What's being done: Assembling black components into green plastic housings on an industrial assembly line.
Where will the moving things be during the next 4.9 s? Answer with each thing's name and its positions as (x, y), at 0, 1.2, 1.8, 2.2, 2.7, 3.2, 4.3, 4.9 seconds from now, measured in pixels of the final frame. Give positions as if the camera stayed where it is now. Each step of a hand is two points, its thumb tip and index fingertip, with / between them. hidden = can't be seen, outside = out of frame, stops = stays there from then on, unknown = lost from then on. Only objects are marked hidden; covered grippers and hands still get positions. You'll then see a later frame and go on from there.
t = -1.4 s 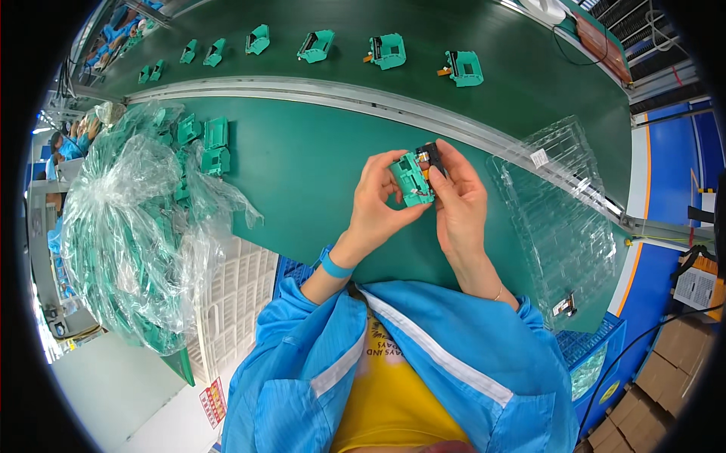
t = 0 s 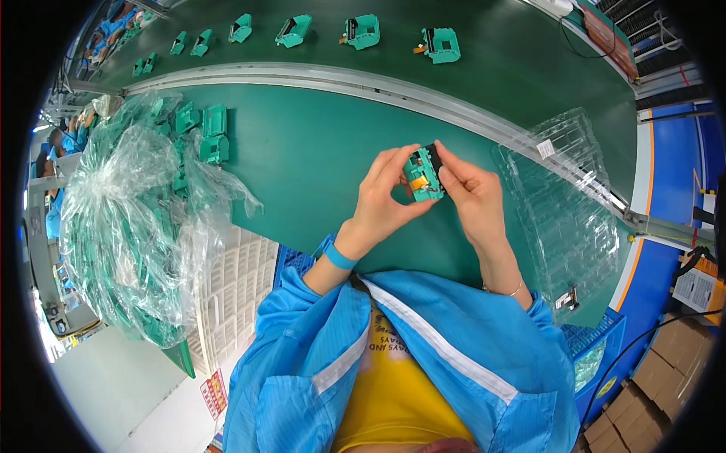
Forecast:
green plastic housing: (423, 176) (412, 160) (513, 72) (461, 43) stops
black component with orange ribbon cable: (433, 165) (410, 156) (508, 76) (474, 49) stops
green plastic housing: (214, 119) (214, 119) (209, 133) (226, 107) (336, 100) (433, 147) (446, 171) (446, 176)
black component with orange ribbon cable: (566, 300) (566, 300) (566, 300) (566, 300) (581, 271) (570, 192) (471, 157) (458, 168)
left hand: (429, 198)/(420, 147) (419, 185)/(404, 133) (228, 128)/(205, 121) (220, 103)/(209, 96) (317, 97)/(319, 77) (436, 180)/(412, 114) (460, 199)/(446, 142) (452, 196)/(450, 148)
right hand: (441, 172)/(436, 147) (428, 172)/(424, 154) (510, 85)/(509, 79) (528, 156)/(531, 145) (578, 279)/(583, 268) (553, 206)/(560, 185) (479, 170)/(478, 149) (467, 179)/(465, 166)

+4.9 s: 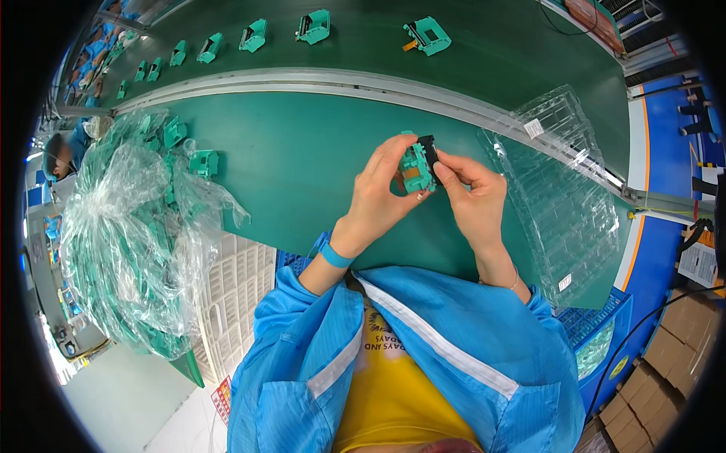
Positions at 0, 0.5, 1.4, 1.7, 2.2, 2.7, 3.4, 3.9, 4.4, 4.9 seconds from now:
green plastic housing: (416, 169) (416, 154) (489, 37) (489, 37) hidden hidden hidden hidden hidden hidden
black component with orange ribbon cable: (428, 159) (409, 152) (476, 33) (476, 33) hidden hidden hidden hidden hidden hidden
clear plastic tray: (552, 195) (552, 195) (558, 183) (560, 207) (558, 275) (546, 321) (502, 280) (505, 278) (505, 280) (504, 284)
left hand: (424, 189)/(414, 139) (428, 183)/(416, 127) (474, 148)/(476, 113) (481, 147)/(484, 116) (537, 251)/(550, 223) (538, 287)/(560, 247) (541, 288)/(573, 264) unknown
right hand: (436, 169)/(434, 156) (431, 159)/(420, 145) (609, 206)/(615, 195) (608, 249)/(613, 242) (580, 331)/(585, 326) (532, 357)/(536, 355) (508, 317)/(511, 315) (502, 306)/(512, 304) (475, 296)/(482, 279) (485, 302)/(483, 286)

